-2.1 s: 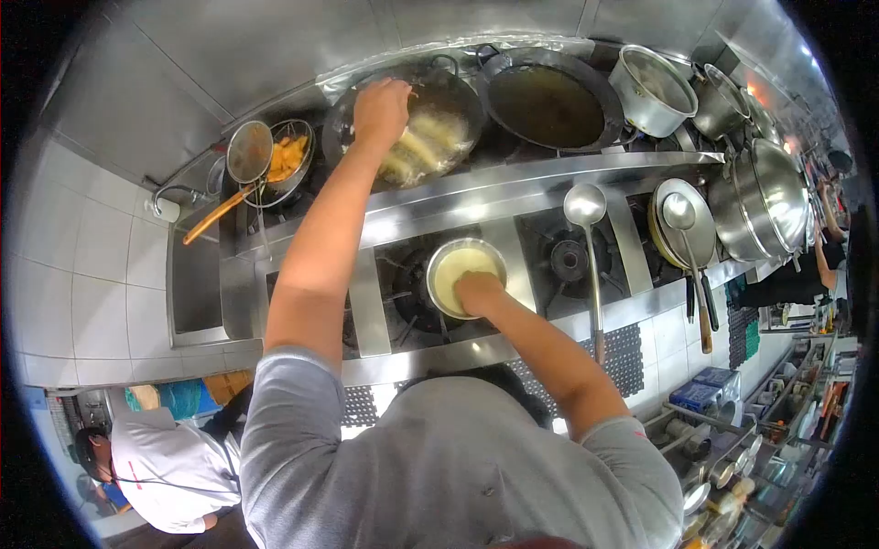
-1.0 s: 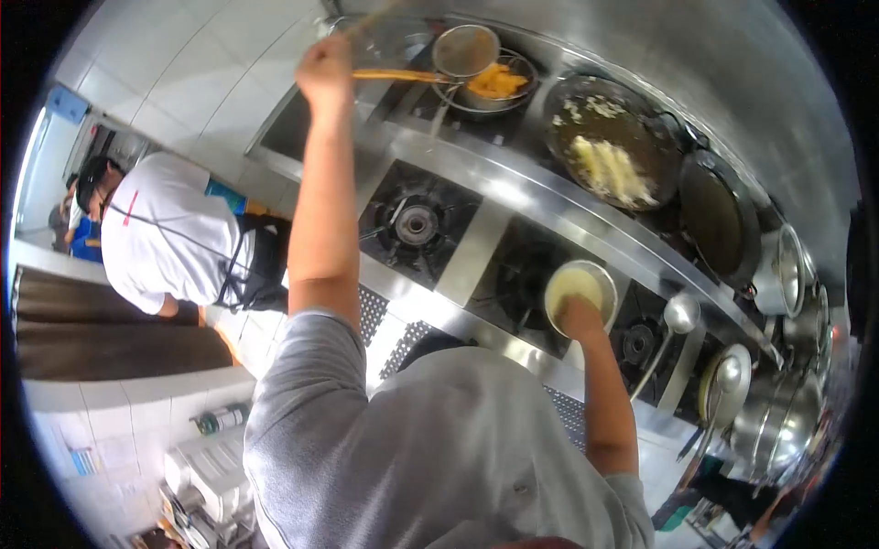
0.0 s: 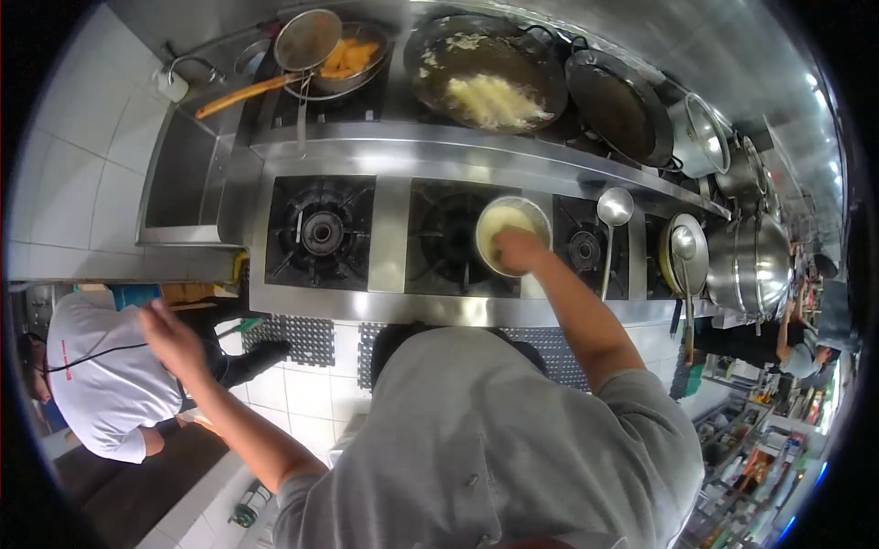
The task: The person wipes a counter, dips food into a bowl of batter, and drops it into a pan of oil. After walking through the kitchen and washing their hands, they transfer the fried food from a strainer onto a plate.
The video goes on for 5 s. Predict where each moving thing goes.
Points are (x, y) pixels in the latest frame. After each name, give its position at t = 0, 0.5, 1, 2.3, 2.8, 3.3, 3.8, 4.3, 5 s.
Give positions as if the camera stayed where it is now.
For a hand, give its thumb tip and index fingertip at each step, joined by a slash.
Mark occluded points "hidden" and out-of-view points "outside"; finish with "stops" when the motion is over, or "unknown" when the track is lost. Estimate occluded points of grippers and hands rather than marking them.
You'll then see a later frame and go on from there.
steel batter bowl: (514, 233) (511, 235) (514, 233) (489, 60) (451, 43) (470, 49) (482, 50) (445, 40) (425, 40)
wooden chopstick: (268, 236) (361, 256) (470, 279) (454, 106) (418, 90) (438, 94) (451, 99) (416, 93) (394, 95)
left hand: (158, 298)/(158, 302) (487, 233)/(472, 232) (492, 230)/(490, 228) (461, 51)/(457, 50) (420, 27)/(413, 26) (445, 36)/(437, 31) (456, 36)/(449, 35) (409, 29)/(403, 30) (387, 30)/(377, 26)
right hand: (503, 252)/(499, 242) (508, 251)/(501, 241) (521, 252)/(513, 244) (575, 29)/(562, 24) (541, 52)/(543, 50) (498, 29)/(494, 24) (509, 30)/(498, 24) (540, 48)/(531, 49) (528, 48)/(514, 46)

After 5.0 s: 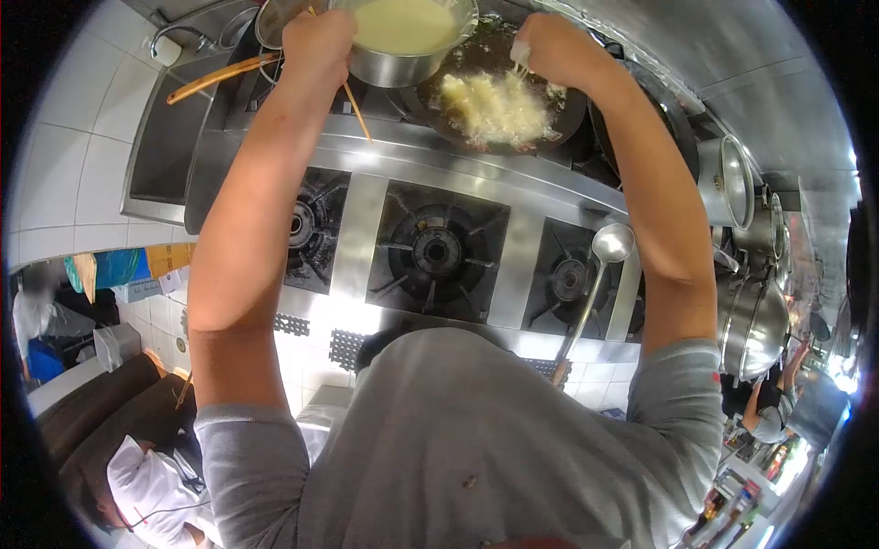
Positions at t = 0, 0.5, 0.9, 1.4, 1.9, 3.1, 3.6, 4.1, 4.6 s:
steel batter bowl: (404, 33) (420, 35) (432, 35) (396, 32) (385, 28) (396, 26) (381, 28) (431, 20) (489, 46)
wooden chopstick: (354, 106) (378, 106) (383, 117) (361, 108) (346, 107) (362, 106) (345, 108) (386, 105) (442, 123)
left hand: (349, 23)/(341, 15) (376, 16)/(372, 15) (379, 24)/(372, 22) (348, 27)/(337, 22) (326, 24)/(329, 16) (345, 21)/(341, 22) (328, 23)/(324, 17) (381, 18)/(372, 9) (444, 33)/(435, 27)
right hand: (537, 58)/(520, 52) (435, 39)/(415, 37) (482, 1)/outside (496, 58)/(486, 53) (472, 60)/(466, 53) (520, 21)/(506, 11) (512, 48)/(505, 46) outside (503, 41)/(480, 29)

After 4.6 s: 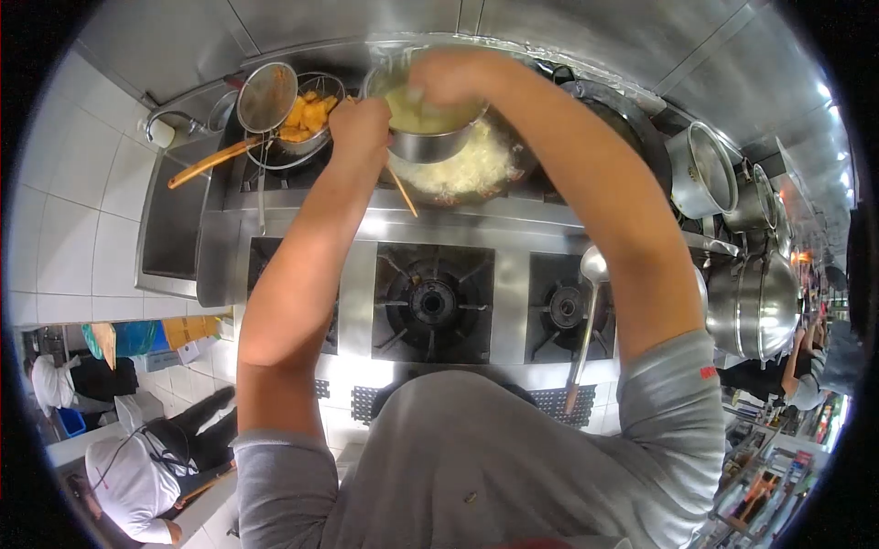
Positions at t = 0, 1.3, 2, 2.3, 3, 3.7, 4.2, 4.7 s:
steel batter bowl: (429, 110) (429, 106) (432, 183) (490, 363) (424, 533) hidden hidden hidden
wooden chopstick: (401, 188) (409, 191) (377, 246) (391, 380) (405, 508) (429, 435) (484, 233) (390, 154)
left hand: (387, 107)/(380, 103) (390, 106)/(386, 101) (382, 161)/(384, 161) (442, 360)/(463, 329) (427, 526)/(427, 526) (445, 511)/(443, 507) (400, 223)/(404, 209) (346, 124)/(342, 115)
right hand: (439, 102)/(420, 94) (462, 36)/(457, 27) (434, 115)/(449, 99) (465, 390)/(486, 378) (428, 545)/(427, 540) (419, 544)/(420, 545) (473, 524)/(466, 525) (488, 511)/(483, 513)

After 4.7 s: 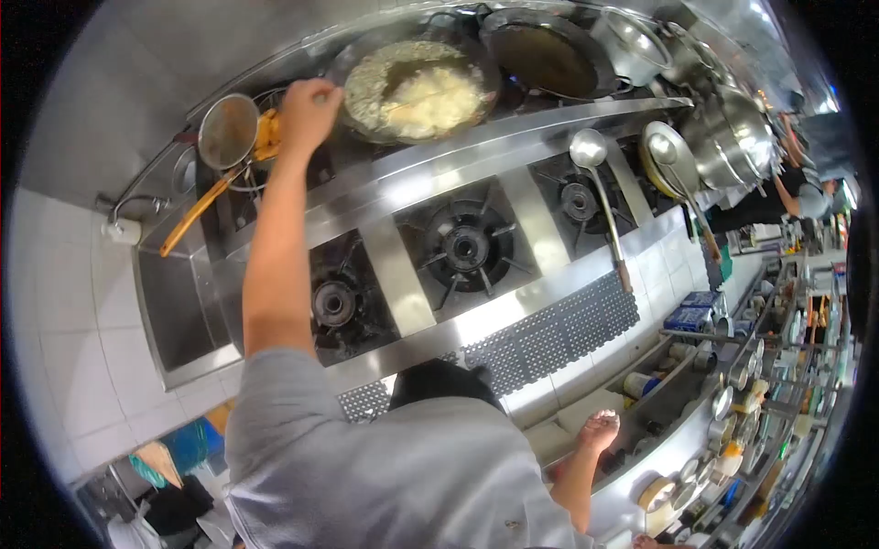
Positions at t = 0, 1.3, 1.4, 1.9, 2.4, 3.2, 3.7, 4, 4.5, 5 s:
fine mesh skimmer with metal handle: (228, 132) (426, 541) (465, 530) (482, 514) (295, 405) (427, 76) stops
left hand: (340, 91)/(331, 88) (478, 519)/(485, 512) (496, 496)/(499, 493) (501, 493)/(500, 491) (481, 469)/(486, 454) (519, 303)/(531, 292) (314, 509)/(328, 487) (223, 506)/(216, 485) (126, 368)/(129, 344) (148, 225)/(156, 219)
right hand: (614, 412)/(610, 416) (663, 303)/(663, 306) (667, 294)/(666, 296) (670, 288)/(672, 290) (650, 311)/(654, 316) (619, 355)/(616, 358) (335, 486)/(342, 493) (217, 494)/(222, 498) (132, 360)/(131, 363) (167, 260)/(162, 263)

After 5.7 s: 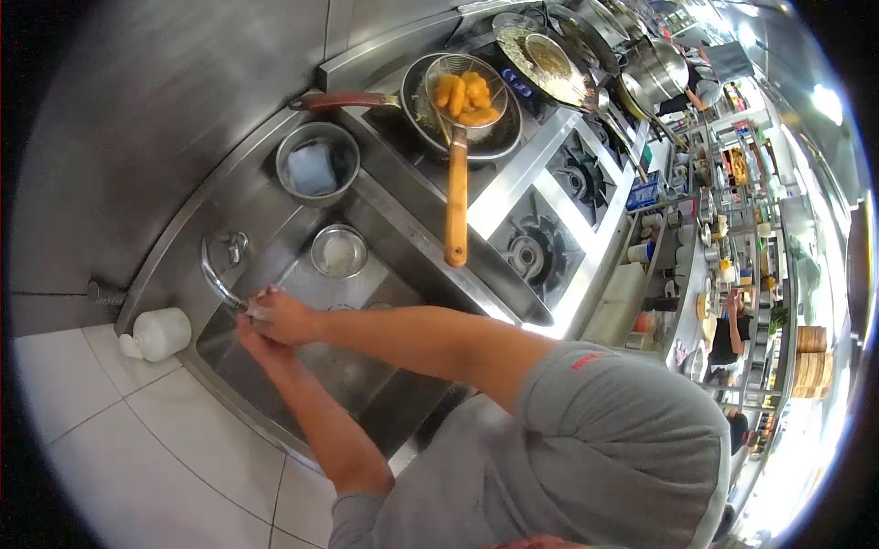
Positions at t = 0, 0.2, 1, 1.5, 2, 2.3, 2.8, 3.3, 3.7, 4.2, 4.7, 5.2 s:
left hand: (245, 308)/(258, 294) (255, 316)/(270, 301) (240, 324)/(252, 310) (226, 298)/(236, 294) (334, 326)/(315, 305) (429, 406)/(422, 395) (486, 521)/(482, 522) (544, 505)/(539, 506) (564, 505)/(566, 497) (576, 527)/(576, 522) (574, 493)/(577, 472) (542, 434)/(532, 427)
right hand: (253, 327)/(249, 314) (271, 335)/(270, 326) (255, 328)/(255, 318) (262, 279)/(253, 285) (304, 343)/(306, 326) (370, 391)/(367, 385) (475, 432)/(457, 414) (498, 509)/(484, 508) outside outside/(476, 547) (501, 542)/(486, 540) (570, 522)/(570, 520)

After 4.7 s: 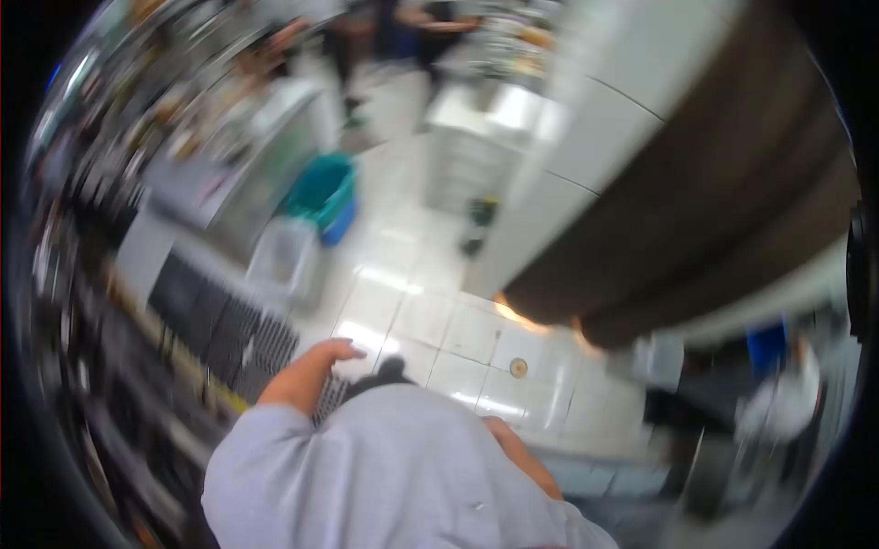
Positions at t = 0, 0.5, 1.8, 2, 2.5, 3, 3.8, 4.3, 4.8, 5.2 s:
left hand: (366, 355)/(348, 339) (309, 406)/(308, 415) (337, 169)/(325, 184) (355, 139)/(346, 155) (374, 93)/(365, 106) (347, 83)/(339, 95) (343, 67)/(335, 78) (335, 66)/(328, 77) stops
right hand: (474, 420)/(478, 427) (434, 322)/(436, 311) (414, 125)/(418, 134) (411, 108)/(415, 120) (409, 75)/(410, 87) (399, 76)/(405, 84) (393, 57)/(398, 65) (389, 70)/(394, 73) (383, 54)/(385, 56) (380, 37)/(386, 42)

